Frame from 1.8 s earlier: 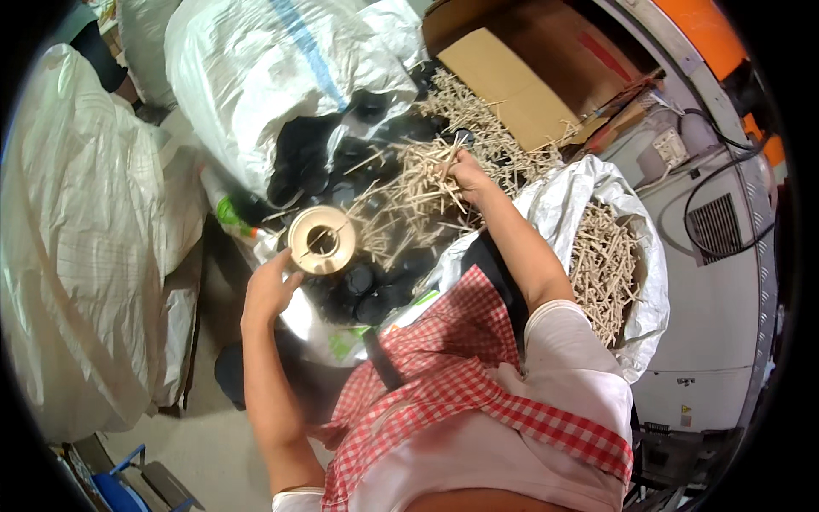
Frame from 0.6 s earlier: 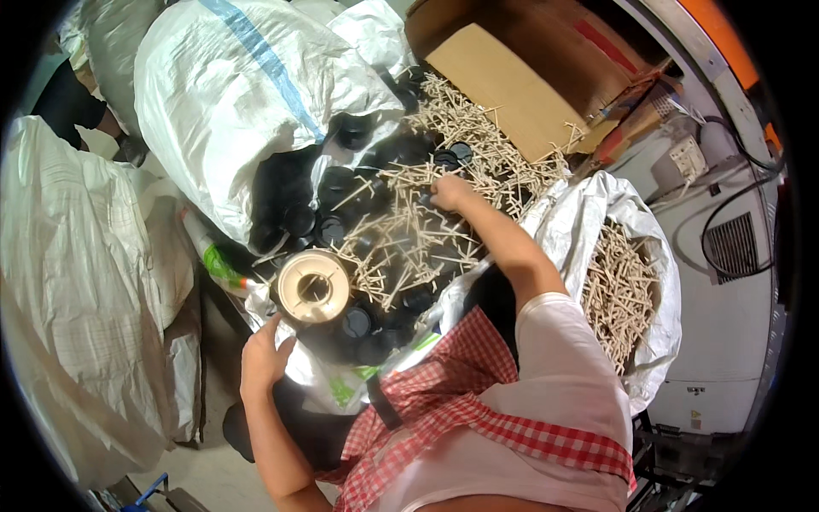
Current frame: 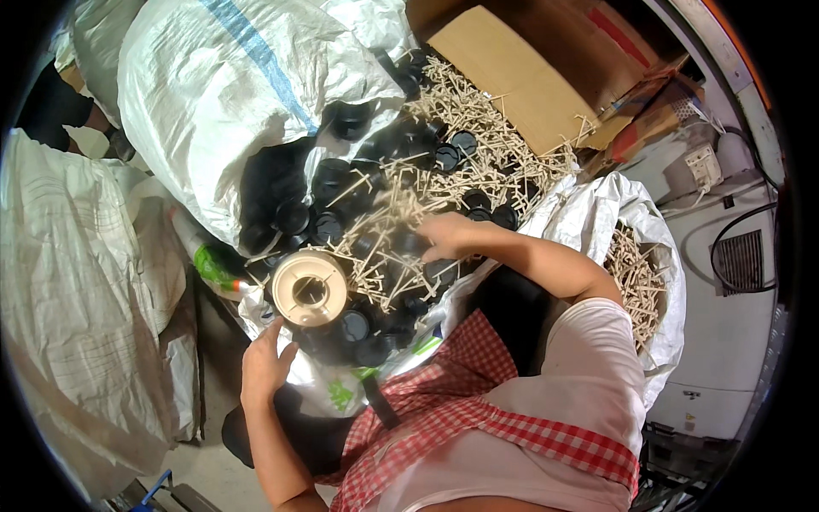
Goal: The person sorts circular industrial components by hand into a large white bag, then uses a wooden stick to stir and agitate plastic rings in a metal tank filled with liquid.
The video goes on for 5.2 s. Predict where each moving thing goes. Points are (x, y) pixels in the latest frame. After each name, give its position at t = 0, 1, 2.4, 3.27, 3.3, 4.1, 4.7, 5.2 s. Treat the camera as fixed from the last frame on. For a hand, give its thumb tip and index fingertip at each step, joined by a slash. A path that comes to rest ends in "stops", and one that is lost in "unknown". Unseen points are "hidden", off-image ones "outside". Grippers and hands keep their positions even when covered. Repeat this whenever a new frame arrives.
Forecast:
bunch of beige plastic sprues: (397, 220) (395, 240) hidden hidden hidden hidden hidden hidden
bunch of beige plastic sprues: hidden hidden (381, 278) (365, 251) (365, 252) (377, 241) (377, 240) (385, 235)
right hand: (430, 255)/(425, 237) (410, 244)/(395, 204) (576, 237)/(577, 210) (375, 274)/(376, 217) (372, 279)/(374, 220) (365, 285)/(339, 238) (364, 279)/(341, 239) (359, 271)/(343, 241)

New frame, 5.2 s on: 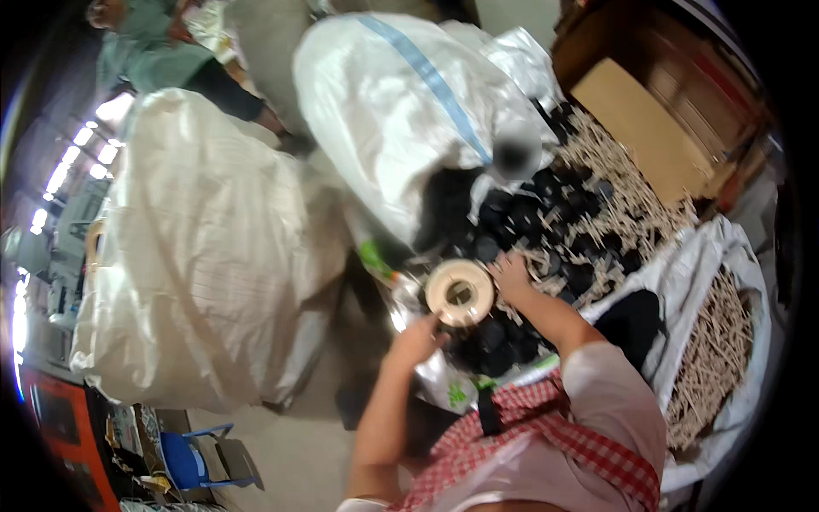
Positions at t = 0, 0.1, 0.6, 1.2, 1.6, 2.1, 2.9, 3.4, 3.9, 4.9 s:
bunch of beige plastic sprues: (527, 266) (531, 269) (519, 272) (515, 281) (535, 230) (494, 274) (508, 293) (502, 312) (744, 302) hidden
right hand: (499, 296)/(490, 267) (495, 286)/(491, 269) (499, 293)/(495, 275) (519, 285)/(519, 255) (525, 228)/(520, 218) (492, 262)/(489, 255) (518, 292)/(507, 276) (509, 322)/(497, 310) (744, 305)/(747, 257) (516, 277)/(513, 269)

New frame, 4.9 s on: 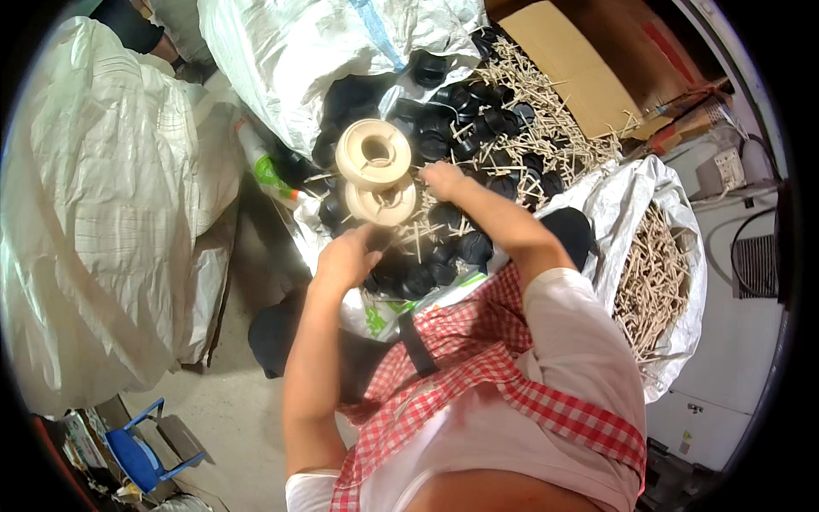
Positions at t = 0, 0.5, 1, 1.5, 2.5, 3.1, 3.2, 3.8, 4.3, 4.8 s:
beige plastic ring: (374, 154) (374, 154) (374, 154) (374, 154) (401, 156) (447, 106) (426, 133) (364, 200) stops
bunch of beige plastic sprues: hidden hidden hidden hidden (435, 199) (485, 141) (470, 132) (542, 131) (657, 303) hidden
left hand: (378, 257)/(369, 228) (377, 261)/(367, 229) (376, 263)/(367, 231) (374, 263)/(367, 231) (367, 253)/(357, 227) (374, 241)/(363, 208) (379, 232)/(364, 189) (372, 208)/(352, 179) (367, 248)/(352, 214) (338, 234)/(309, 202)
right hand: (431, 190)/(427, 182) (418, 207)/(425, 169) (426, 219)/(424, 179) (421, 196)/(423, 175) (448, 200)/(438, 178) (477, 135)/(470, 99) (462, 150)/(448, 109) (569, 157)/(564, 104) (670, 314)/(683, 287) (477, 215)/(470, 195)

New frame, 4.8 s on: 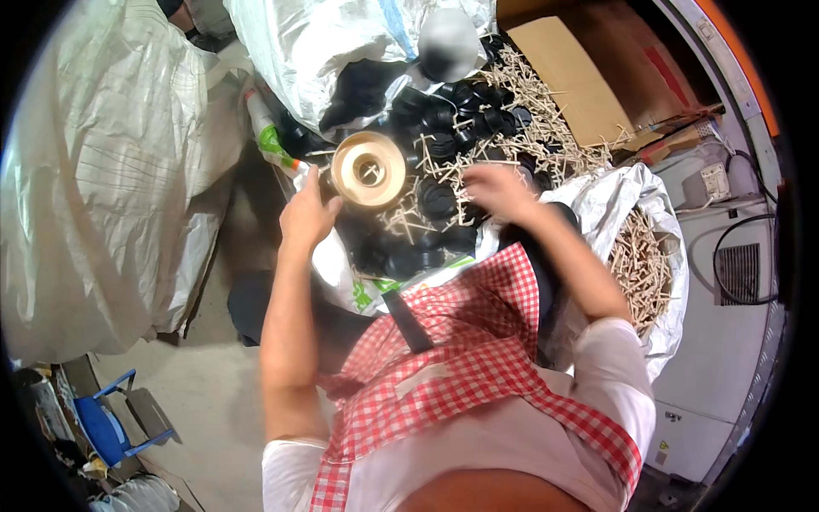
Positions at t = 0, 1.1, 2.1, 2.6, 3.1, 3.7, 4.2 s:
beige plastic ring: (379, 163) (379, 163) (379, 163) (375, 157) (363, 128) (379, 166) (392, 167)
beige plastic ring: (369, 170) (367, 175) (362, 174) (370, 245) stops
black plastic cap: (438, 201) (397, 167) (371, 174) (374, 245) (364, 244) stops
black plastic cap: hidden hidden hidden hidden hidden (386, 164) (401, 176)
left hand: (338, 201)/(312, 168) (360, 174)/(359, 157) (367, 190)/(362, 168) (362, 228)/(359, 208) (341, 156)/(338, 147) (382, 176)/(372, 157) (395, 196)/(380, 171)
right hand: (472, 197)/(467, 178) (387, 187)/(402, 142) (385, 174)/(391, 160) (383, 190)/(381, 171) (419, 150)/(419, 136) (392, 161)/(401, 147) (394, 160)/(389, 154)

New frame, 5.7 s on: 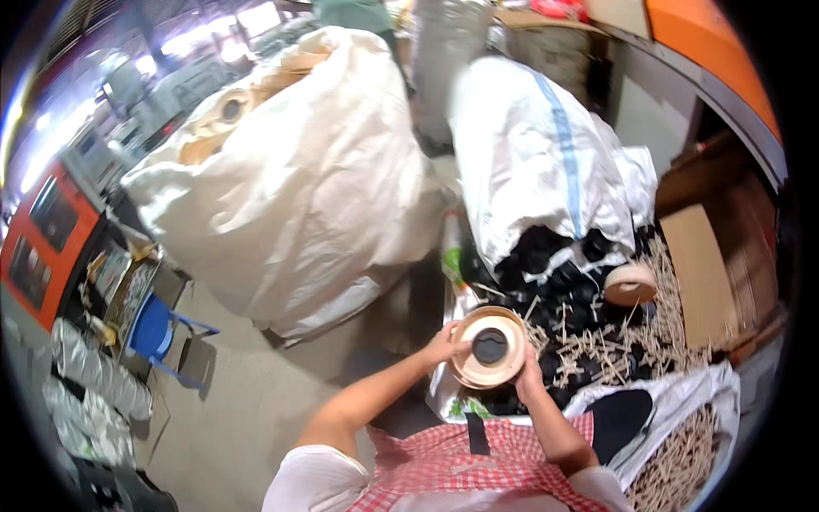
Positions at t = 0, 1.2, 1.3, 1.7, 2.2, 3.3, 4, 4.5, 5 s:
beige plastic ring: (630, 284) (561, 298) (560, 301) (486, 301) (503, 301) (508, 296) (222, 83) (255, 91) (255, 91)
black plastic cap: hidden hidden hidden (567, 326) (561, 333) (518, 303) (218, 82) (254, 90) (254, 90)
left hand: (465, 347)/(465, 325) (480, 318)/(478, 306) (484, 317)/(480, 304) (474, 295)/(474, 288) (496, 301)/(500, 292) (509, 320)/(510, 303) (256, 114)/(209, 86) (262, 228)/(247, 226) (272, 290)/(268, 271)
right hand: (528, 344)/(509, 339) (549, 320)/(553, 297) (540, 322)/(549, 301) (560, 346)/(568, 337) (570, 319)/(574, 316) (518, 313)/(521, 309) (500, 382)/(504, 367) (491, 407)/(491, 398) (491, 384)/(492, 374)

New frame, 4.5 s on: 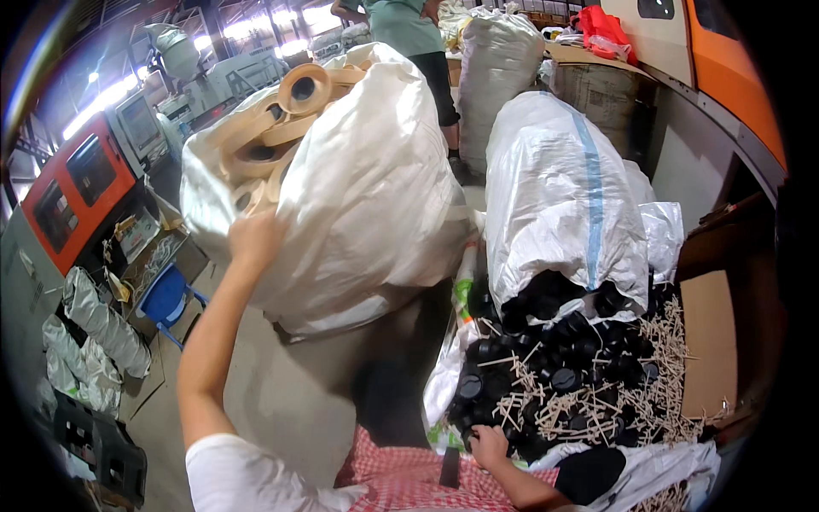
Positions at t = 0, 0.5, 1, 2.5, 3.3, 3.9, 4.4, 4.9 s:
beige plastic ring: (305, 90) (305, 90) (305, 90) (254, 140) (295, 166) hidden hidden hidden
beige plastic ring: hidden hidden hidden (286, 85) (286, 85) (240, 143) (214, 113) hidden
black plastic cap: (303, 88) (303, 88) (303, 88) (254, 140) (295, 166) hidden hidden hidden
large white bulk bag: (333, 192) (321, 188) (331, 175) (313, 181) (310, 166) stops
left hand: (284, 221)/(270, 217) (281, 281)/(281, 263) (285, 236)/(292, 235) (171, 201)/(175, 197) (141, 284)/(143, 288) (140, 258)/(143, 262) (139, 284)/(143, 293) (168, 312)/(170, 315)
right hand: (469, 441)/(472, 433) (474, 419)/(478, 409) (321, 208)/(304, 201) (244, 137)/(269, 121) (329, 93)/(353, 94) (272, 142)/(286, 141) (247, 124)/(258, 116) (170, 219)/(174, 221)

